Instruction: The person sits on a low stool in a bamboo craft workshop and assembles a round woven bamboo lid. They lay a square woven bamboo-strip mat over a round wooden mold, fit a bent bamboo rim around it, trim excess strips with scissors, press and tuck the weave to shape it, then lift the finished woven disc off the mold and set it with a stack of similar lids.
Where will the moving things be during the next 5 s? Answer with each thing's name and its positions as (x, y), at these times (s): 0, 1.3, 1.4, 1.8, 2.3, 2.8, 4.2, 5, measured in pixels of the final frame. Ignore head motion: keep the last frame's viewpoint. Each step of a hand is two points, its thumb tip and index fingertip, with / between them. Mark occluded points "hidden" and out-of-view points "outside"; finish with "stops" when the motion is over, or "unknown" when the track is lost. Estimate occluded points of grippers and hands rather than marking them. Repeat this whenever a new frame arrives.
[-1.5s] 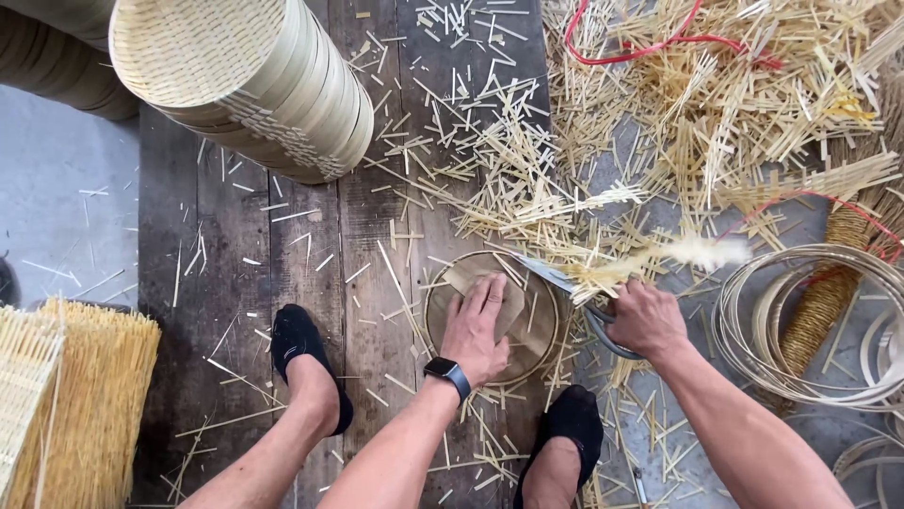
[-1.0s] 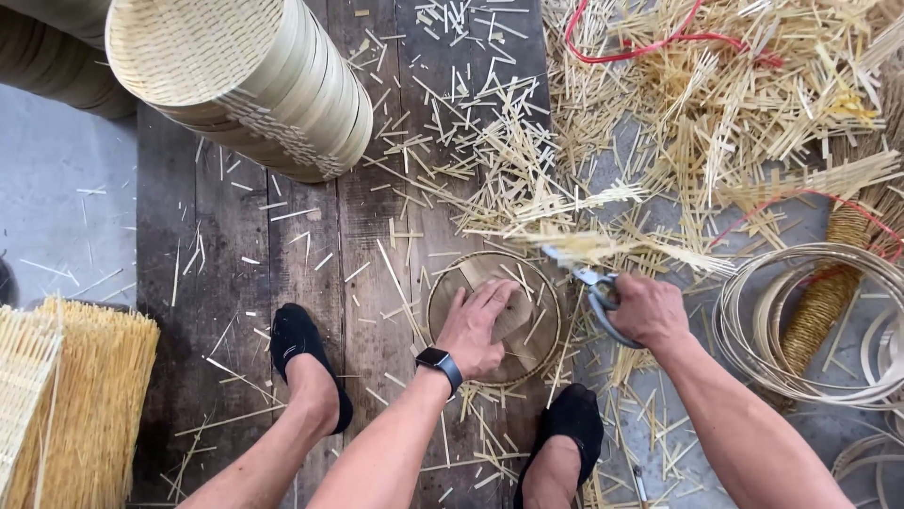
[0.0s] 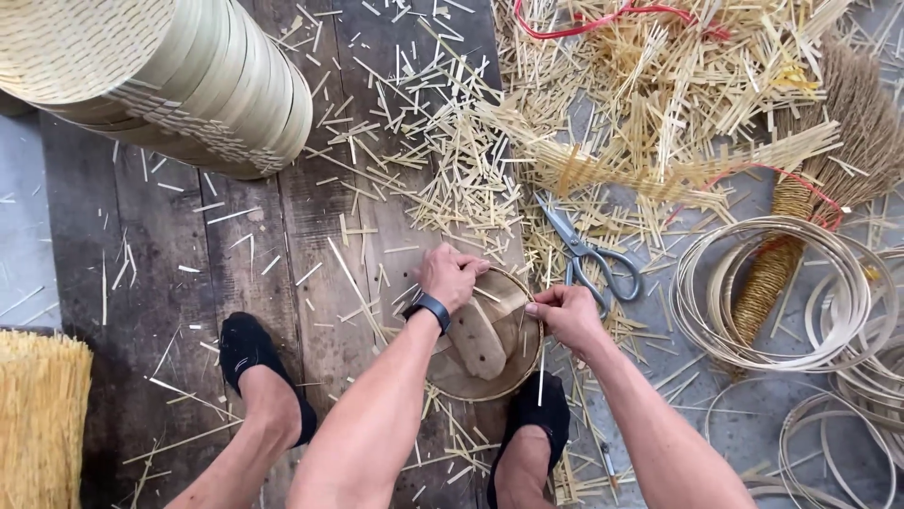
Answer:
round wooden mold with handle: (477, 334) (475, 319) (474, 322) (462, 323) (496, 324) (610, 326) (554, 336) (493, 290)
round woven bamboo lid: (477, 334) (475, 321) (474, 324) (462, 326) (482, 317) (426, 303) (75, 16) (150, 32)
left hand: (487, 263)/(480, 265) (432, 350)/(437, 349) (429, 349)/(435, 346) (440, 364)/(446, 362) (447, 351)/(446, 313) (445, 295)/(423, 276) (186, 113)/(170, 85) (76, 394)/outside
right hand: (528, 308)/(533, 305) (526, 351)/(521, 355) (523, 356)/(518, 359) (509, 364)/(507, 383) (526, 335)/(504, 337) (646, 338)/(611, 336) (587, 340)/(564, 316) (541, 311)/(527, 308)

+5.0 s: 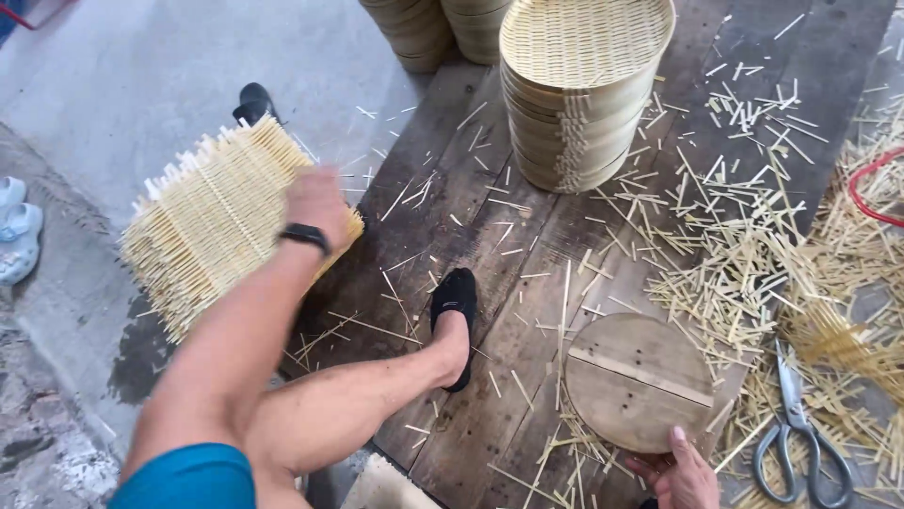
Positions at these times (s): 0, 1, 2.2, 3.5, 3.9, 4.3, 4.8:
woven bamboo-strip mat: (226, 219) (638, 380) (656, 372) stops
bent bamboo rim hoop: hidden hidden outside outside (737, 384) (669, 465) (647, 363)
left hand: (346, 233)/(329, 174) (578, 443)/(611, 429) (556, 321)/(518, 273) (718, 343)/(692, 415) (634, 292)/(654, 317) (683, 352)/(652, 363) (588, 316)/(586, 305)
right hand: (678, 429)/(659, 420) (700, 417)/(684, 404) outside (729, 428)/(732, 412) outside/(849, 435) (785, 425)/(789, 483) (723, 401)/(725, 392)

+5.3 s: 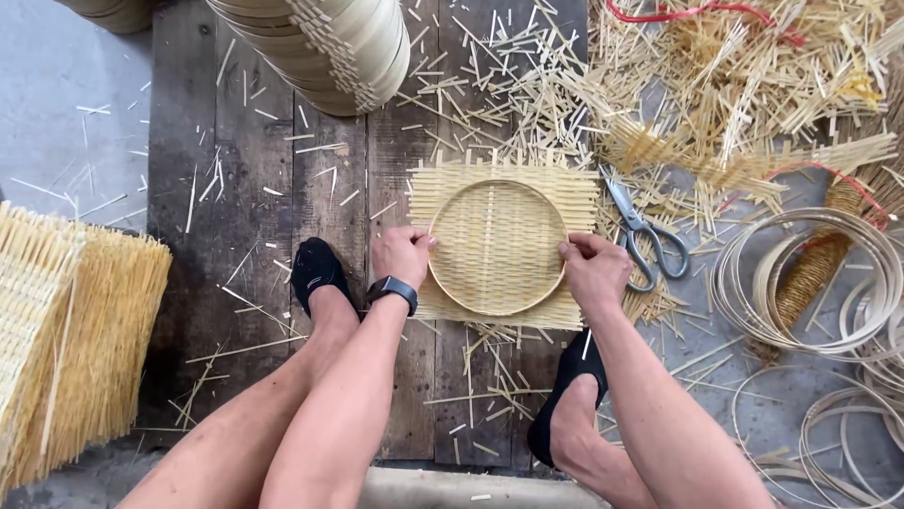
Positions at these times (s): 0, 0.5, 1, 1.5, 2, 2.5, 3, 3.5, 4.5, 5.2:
large metal scissors: (638, 230) (638, 230) (638, 230) (638, 230) (638, 230) (638, 230) (638, 230) (638, 230) (626, 264) (608, 263)
round wooden mold with handle: hidden hidden hidden hidden hidden hidden hidden hidden (516, 254) (523, 271)
woven bamboo-strip mat: (499, 246) (499, 246) (499, 246) (503, 234) (522, 223) (525, 213) (506, 228) (508, 236) (540, 249) (541, 267)
bent bamboo rim hoop: (497, 246) (501, 248) (500, 248) (505, 247) (516, 248) (516, 238) (503, 249) (502, 251) (516, 256) (523, 273)
left hand: (433, 237)/(427, 233) (435, 238)/(428, 234) (434, 238)/(430, 231) (466, 202)/(461, 190) (505, 181)/(501, 178) (504, 173)/(502, 167) (496, 180)/(495, 189) (506, 198)/(491, 194) (526, 268)/(510, 215) (519, 296)/(537, 243)
right hand: (564, 245)/(572, 238) (564, 247)/(573, 241) (565, 251)/(574, 245) (495, 273)/(512, 221) (463, 312)/(466, 261) (464, 294)/(462, 254) (513, 187)/(512, 182) (614, 175)/(601, 179) (624, 299)/(640, 288) (614, 286)/(637, 272)

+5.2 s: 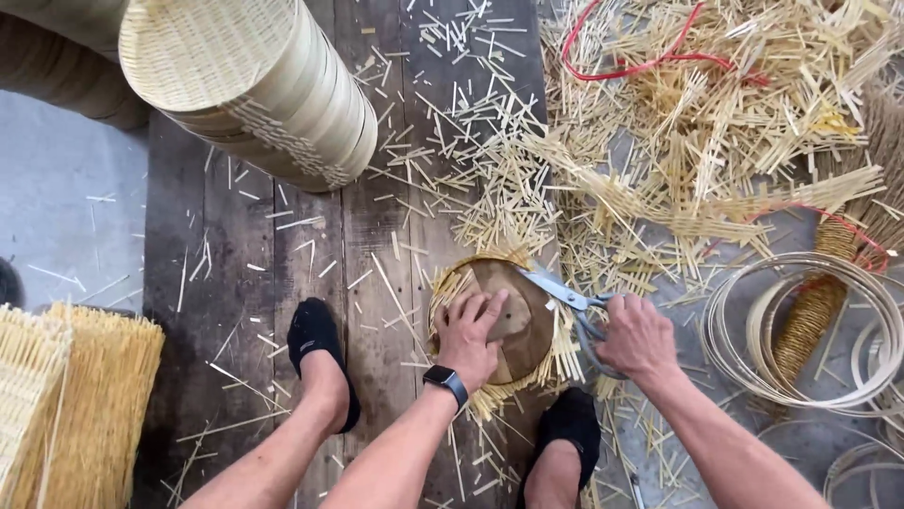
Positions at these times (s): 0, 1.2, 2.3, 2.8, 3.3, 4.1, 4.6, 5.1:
large metal scissors: (581, 307) (587, 300) (580, 298) (569, 291) (574, 296) (571, 299) (576, 306) (568, 303)
woven bamboo-strip mat: (493, 325) (481, 322) (484, 319) (483, 311) (487, 319) (479, 313) (485, 322) (489, 320)
left hand: (492, 346)/(503, 292) (519, 352)/(484, 283) (493, 344)/(498, 285) (496, 341)/(485, 282) (480, 349)/(502, 296) (516, 354)/(510, 317) (509, 359)/(508, 350) (504, 340)/(492, 276)
right hand: (596, 327)/(619, 310) (591, 321)/(626, 301) (608, 304)/(616, 295) (573, 315)/(605, 285) (584, 311)/(610, 294) (585, 316)/(609, 295) (581, 307)/(606, 290) (578, 314)/(605, 290)

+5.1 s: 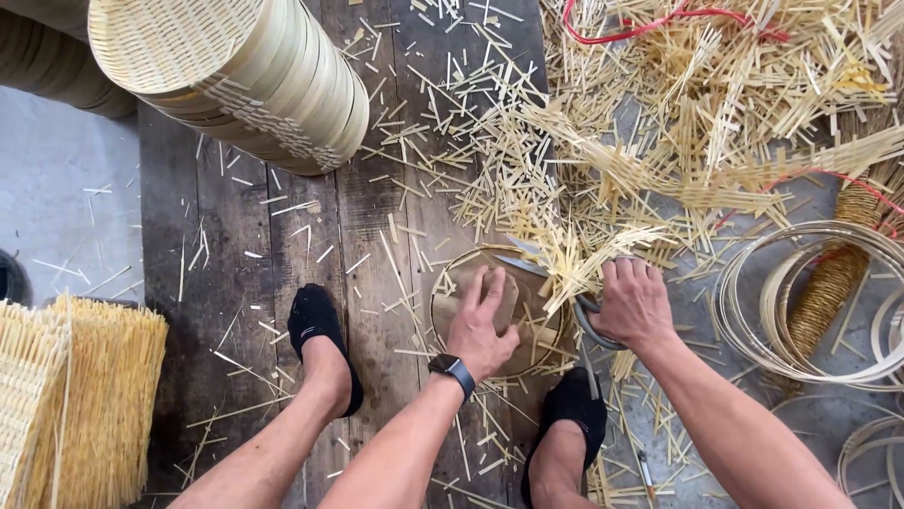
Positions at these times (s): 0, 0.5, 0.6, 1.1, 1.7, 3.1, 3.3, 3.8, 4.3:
large metal scissors: (578, 291) (578, 289) (587, 294) (650, 266) stops
round wooden mold with handle: (496, 308) (495, 307) (490, 310) (492, 306) (508, 306) (507, 272) (502, 286) (501, 278) (550, 314)
woven bamboo-strip mat: (496, 308) (494, 307) (489, 309) (492, 305) (510, 299) (505, 278) (500, 291) (492, 275) (471, 280)
bent bamboo rim hoop: (496, 308) (494, 307) (489, 309) (492, 305) (510, 299) (505, 276) (500, 290) (493, 277) (471, 280)
left hand: (511, 329)/(499, 264) (493, 331)/(522, 283) (488, 331)/(520, 286) (478, 265)/(461, 237) (520, 242)/(513, 241) (467, 306)/(471, 308) (477, 325)/(478, 319) (466, 323)/(457, 292) (414, 246)/(434, 251)
right hand: (589, 302)/(618, 277) (602, 310)/(620, 282) (616, 314)/(623, 287) (625, 300)/(675, 294) (565, 297)/(568, 300) (555, 311)/(547, 309) (552, 318)/(549, 309) (514, 335)/(562, 270) (556, 346)/(581, 288)

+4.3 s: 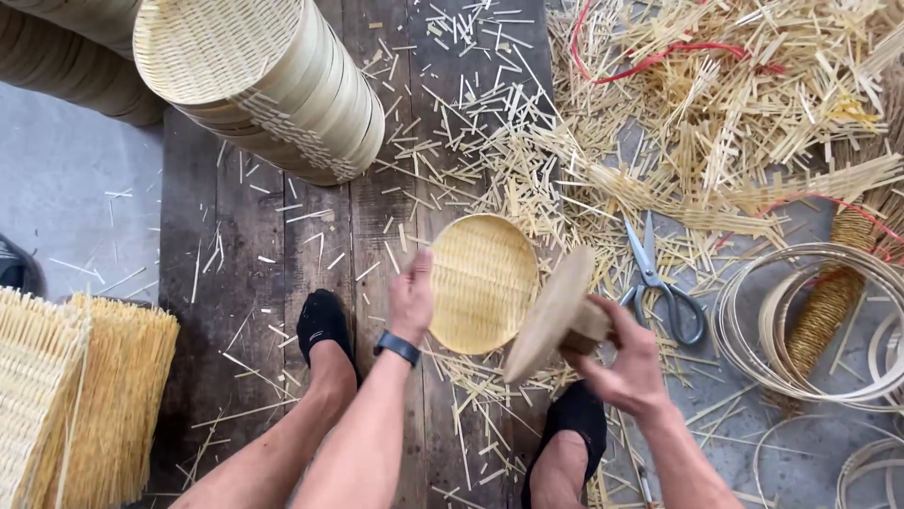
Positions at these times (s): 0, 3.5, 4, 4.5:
woven bamboo-strip mat: (480, 283) outside stops
bent bamboo rim hoop: (480, 283) outside stops
woven bamboo-strip mat: (31, 382) outside hidden (421, 304)
left hand: (427, 249)/(445, 256) (100, 341)/(74, 306) outside (387, 340)/(387, 307)

